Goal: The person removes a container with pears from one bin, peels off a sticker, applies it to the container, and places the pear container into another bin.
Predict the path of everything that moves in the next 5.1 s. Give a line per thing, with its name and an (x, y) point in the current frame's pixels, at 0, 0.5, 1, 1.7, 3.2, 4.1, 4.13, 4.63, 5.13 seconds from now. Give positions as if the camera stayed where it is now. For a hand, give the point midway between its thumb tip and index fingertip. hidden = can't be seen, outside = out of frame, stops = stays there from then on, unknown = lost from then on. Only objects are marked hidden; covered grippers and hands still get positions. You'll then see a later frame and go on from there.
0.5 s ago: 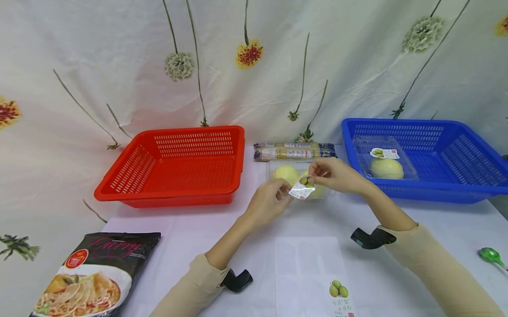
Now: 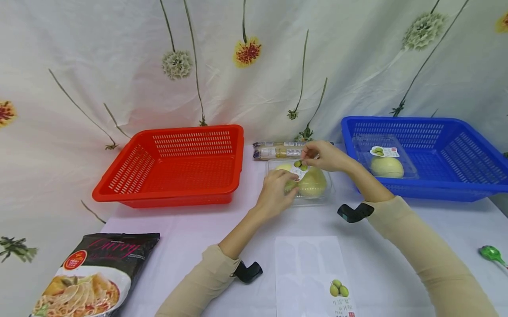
clear plastic container with two pears: (300, 181) (300, 181) (300, 181) (300, 181) (301, 184) (303, 178) (303, 177) (329, 149) (379, 128)
white sticker with green pear picture: (298, 170) (297, 171) (297, 172) (297, 173) (304, 173) (304, 169) (304, 168) (332, 138) (384, 119)
left hand: (289, 184) (291, 187) (292, 192) (289, 189) (274, 170) (276, 182) (276, 181) (302, 154) (353, 135)
right hand: (293, 162) (290, 162) (286, 164) (298, 163) (311, 192) (318, 183) (319, 182) (352, 153) (407, 133)

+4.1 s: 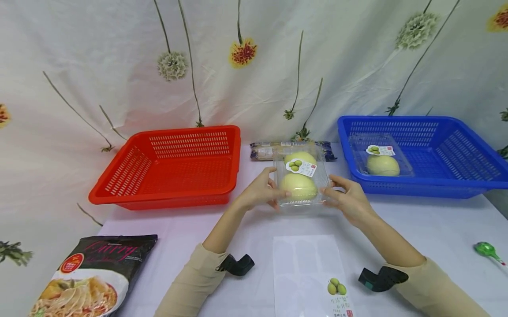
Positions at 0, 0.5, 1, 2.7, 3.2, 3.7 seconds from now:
clear plastic container with two pears: (300, 176) (325, 148) (374, 127) (438, 149) (429, 155) (430, 158)
white sticker with green pear picture: (301, 167) (328, 137) (378, 118) (440, 135) (432, 143) (435, 150)
left hand: (273, 180) (298, 154) (348, 135) (414, 147) stops
right hand: (316, 181) (347, 152) (401, 131) unknown

